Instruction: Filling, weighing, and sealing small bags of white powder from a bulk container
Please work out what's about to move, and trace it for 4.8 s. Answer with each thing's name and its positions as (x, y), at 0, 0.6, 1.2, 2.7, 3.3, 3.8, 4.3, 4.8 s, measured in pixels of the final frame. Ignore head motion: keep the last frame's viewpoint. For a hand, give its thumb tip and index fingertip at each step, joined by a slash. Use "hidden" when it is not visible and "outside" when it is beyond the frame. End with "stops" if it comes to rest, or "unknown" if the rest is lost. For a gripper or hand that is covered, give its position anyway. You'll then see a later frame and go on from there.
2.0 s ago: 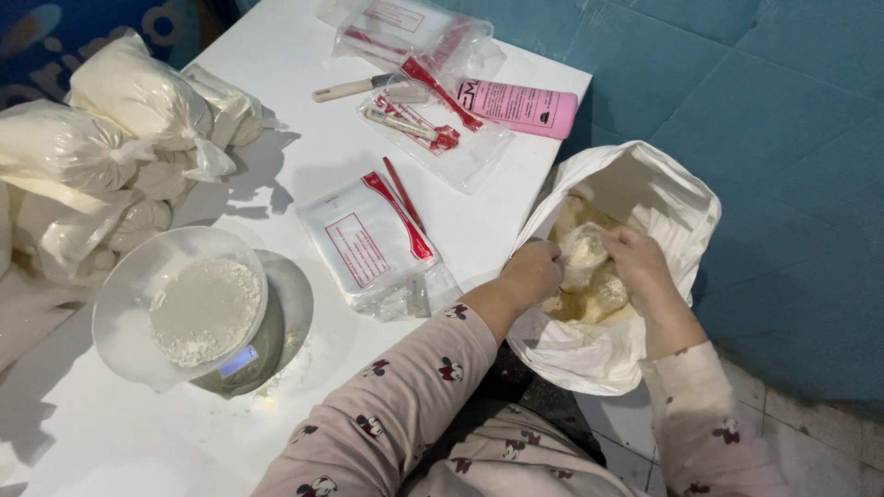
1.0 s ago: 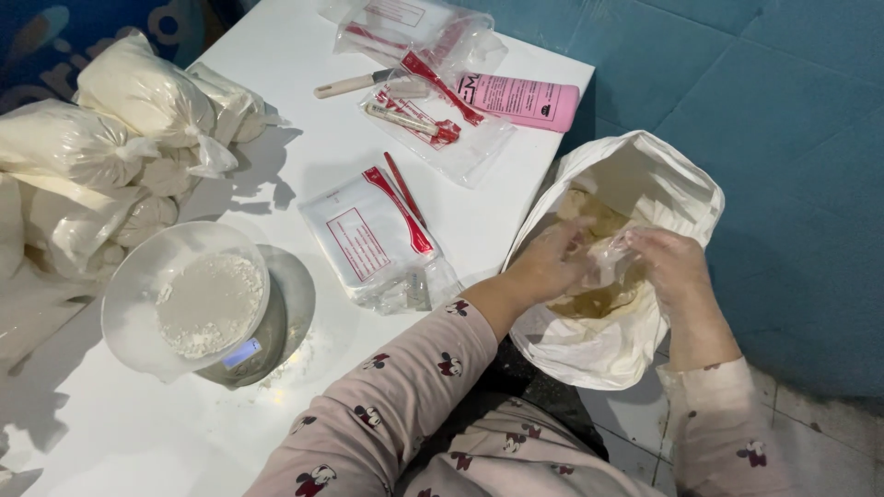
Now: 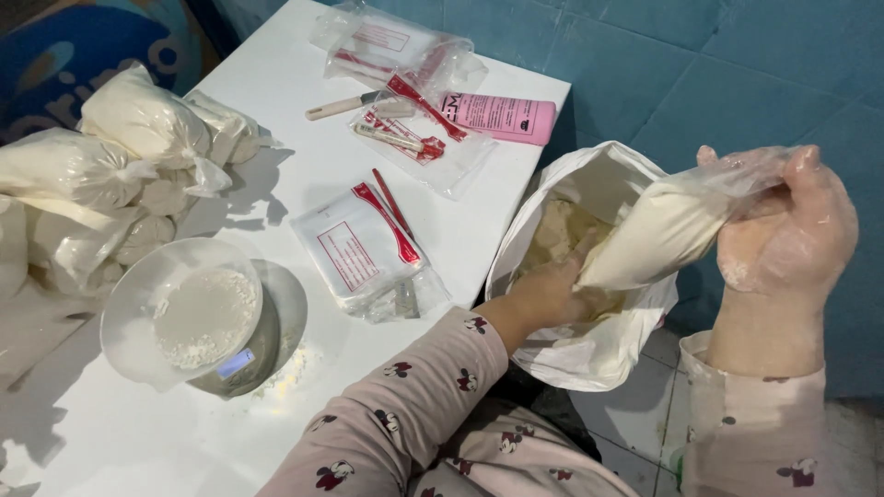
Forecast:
clear plastic bag of white powder: (663, 228) (600, 220) (66, 264) (82, 280) stops
clear plastic scoop: (585, 291) (585, 291) (585, 291) (585, 291) (585, 291) (598, 268) (613, 242) (167, 130)
left hand: (581, 293)/(586, 241) (575, 322)/(546, 218) (100, 373)/(21, 280) outside (510, 357)/(491, 242) (587, 297)/(589, 246) (576, 305)/(574, 237) outside
right hand: (816, 159)/(775, 184) (666, 158)/(635, 181) outside outside (541, 228)/(553, 182) (574, 293)/(579, 278) (613, 228)/(625, 219) (257, 82)/(266, 103)

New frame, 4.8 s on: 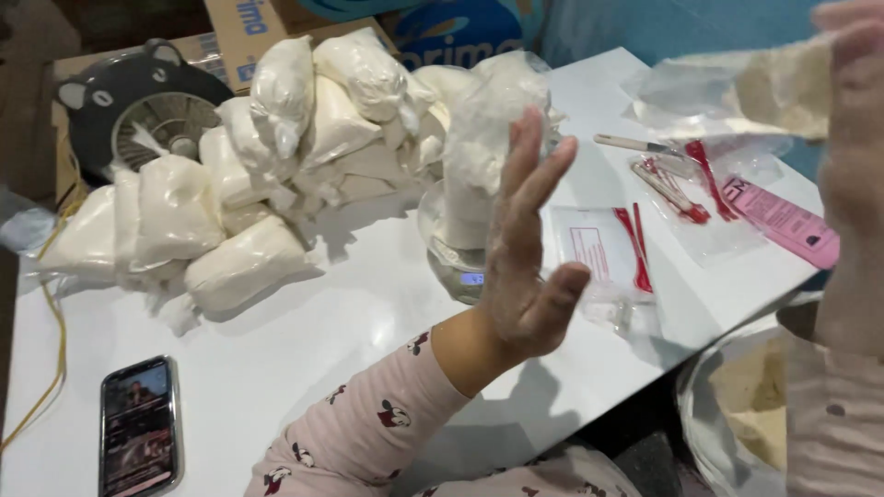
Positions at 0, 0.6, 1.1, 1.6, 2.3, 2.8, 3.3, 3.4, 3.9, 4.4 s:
clear plastic scoop: (739, 94) (429, 98) (465, 119) (538, 66) (774, 210) outside outside outside (497, 71) (435, 125)
left hand: (589, 270)/(573, 158) (419, 181)/(423, 127) (437, 187)/(434, 128) (450, 192)/(436, 117) (612, 338)/(592, 188) outside (867, 282)/(857, 184) (823, 278)/(803, 161) (414, 212)/(400, 112) (457, 205)/(448, 128)
right hand: (808, 90)/(762, 107) (454, 88)/(486, 64) (491, 66)/(509, 78) (620, 7)/(601, 38) (858, 151)/(787, 177) (864, 380)/outside outside outside (525, 5)/(554, 13) (462, 101)/(492, 90)

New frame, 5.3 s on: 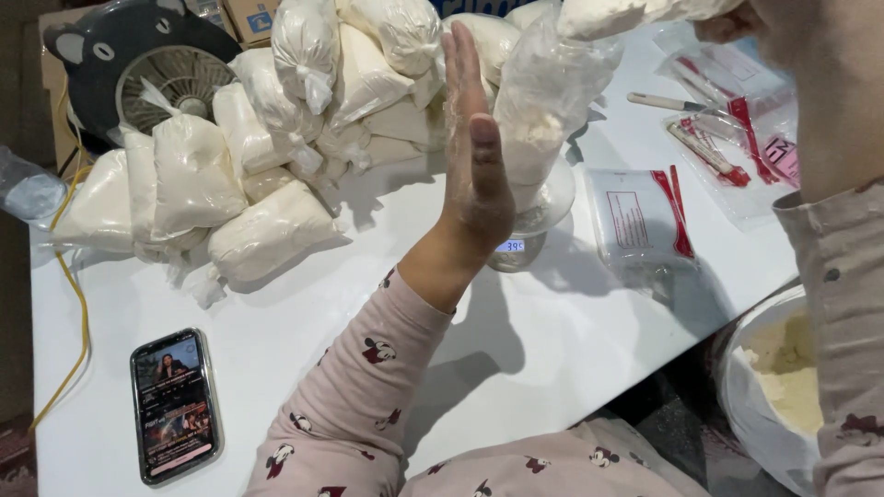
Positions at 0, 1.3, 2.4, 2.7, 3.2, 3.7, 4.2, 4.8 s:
clear plastic scoop: (628, 14) outside (626, 0) (616, 12) (610, 24) (609, 25) (608, 23) outside
left hand: (478, 129)/(458, 42) outside (478, 69)/outside (486, 68)/outside (499, 74)/outside (487, 73)/outside (493, 72)/outside (713, 216)/(674, 97)
right hand: outside/(692, 24) outside outside outside outside/(643, 1) outside/(636, 15) (636, 1)/(654, 40) outside

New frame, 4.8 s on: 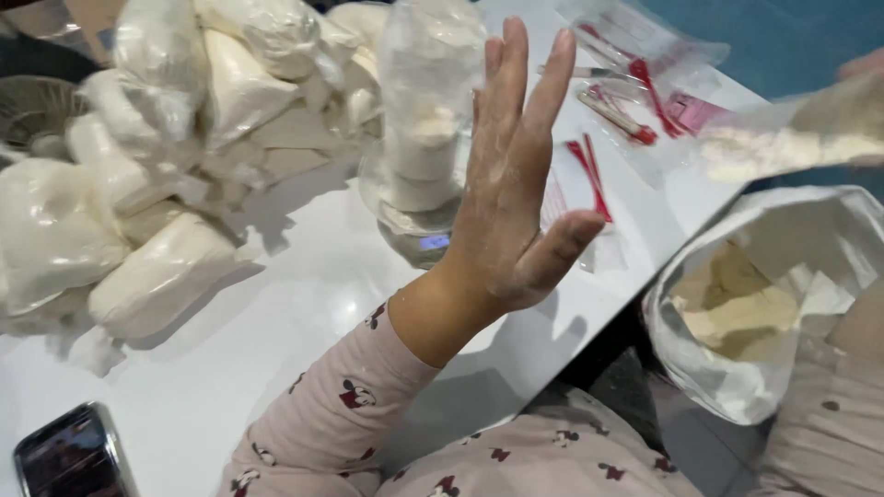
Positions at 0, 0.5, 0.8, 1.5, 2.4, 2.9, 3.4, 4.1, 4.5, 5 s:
clear plastic bag of white powder: (428, 117) (428, 117) (428, 117) (428, 117) (489, 75) (576, 209) (580, 245) (581, 230) (571, 240) (574, 242)
clear plastic scoop: (787, 141) hidden hidden hidden (725, 325) stops
left hand: (575, 219)/(523, 92) (818, 301)/(813, 179) outside outside outside (564, 136)/(548, 150) (573, 214)/(576, 187) (583, 199)/(577, 183) (566, 219)/(544, 217) (574, 221)/(555, 218)
right hand: (787, 117)/(795, 141) (712, 272)/(714, 280) (827, 258)/(820, 230) (879, 222)/(845, 183) outside (713, 138)/(715, 134) (726, 226)/(713, 122) (682, 191)/(658, 177) (635, 209)/(620, 192) (653, 200)/(638, 185)

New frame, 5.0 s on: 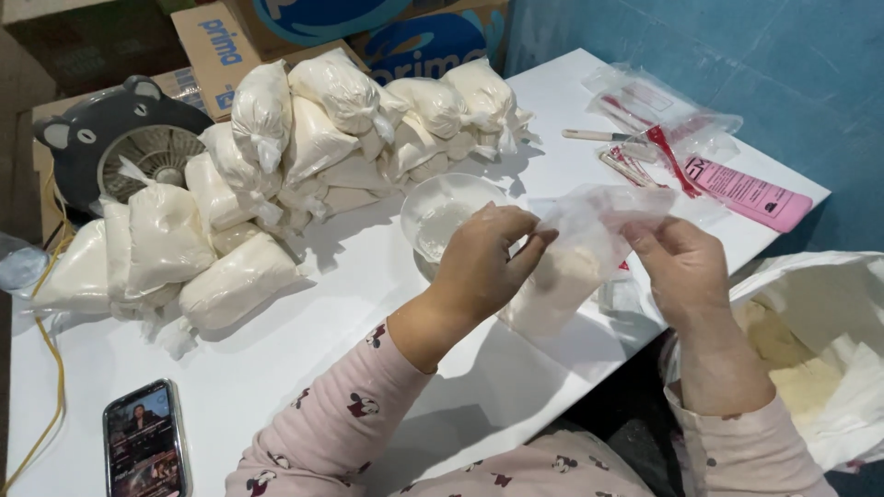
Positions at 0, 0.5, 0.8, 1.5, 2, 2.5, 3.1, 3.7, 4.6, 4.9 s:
clear plastic bag of white powder: (570, 269) (571, 271) (565, 279) (567, 278) (562, 276) (560, 276) (567, 271) (566, 265) (555, 271) (546, 277)
left hand: (550, 238)/(537, 236) (539, 240)/(538, 231) (551, 267)/(558, 243) (541, 263)/(548, 253) (550, 278)/(552, 271) (554, 281)/(556, 265) (549, 254)/(553, 228) (542, 270)/(549, 240) (532, 251)/(542, 257) (529, 244)/(534, 265)
right hand: (628, 231)/(618, 219) (613, 242)/(598, 231) (582, 253)/(580, 242) (588, 263)/(581, 248) (563, 272)/(565, 247) (558, 276)/(558, 252) (602, 237)/(584, 226) (562, 258)/(558, 238) (581, 240)/(553, 244) (557, 242)/(542, 234)

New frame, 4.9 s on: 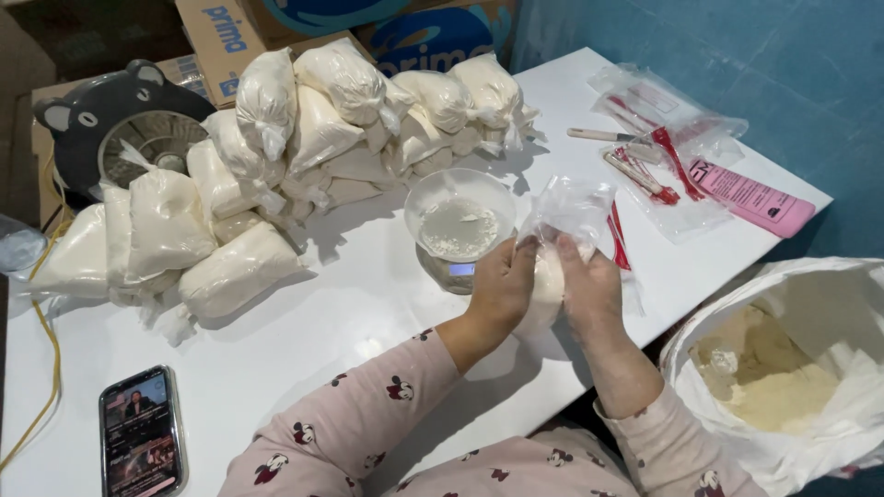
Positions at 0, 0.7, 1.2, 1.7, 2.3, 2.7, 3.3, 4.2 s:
clear plastic bag of white powder: (550, 273) (557, 252) (559, 257) (562, 266) (561, 264) (554, 270) (553, 271) (558, 260)
left hand: (535, 239)/(538, 260) (540, 250)/(548, 250) (523, 241)/(543, 228) (537, 239)/(549, 238) (546, 265)/(546, 254) (530, 264)/(544, 248) (537, 247)/(526, 266) (548, 268)/(548, 260)
right hand: (562, 238)/(547, 230) (552, 250)/(550, 232) (590, 218)/(572, 224) (579, 246)/(578, 218) (557, 256)/(551, 249) (569, 252)/(560, 249) (560, 248)/(548, 241) (560, 256)/(558, 239)

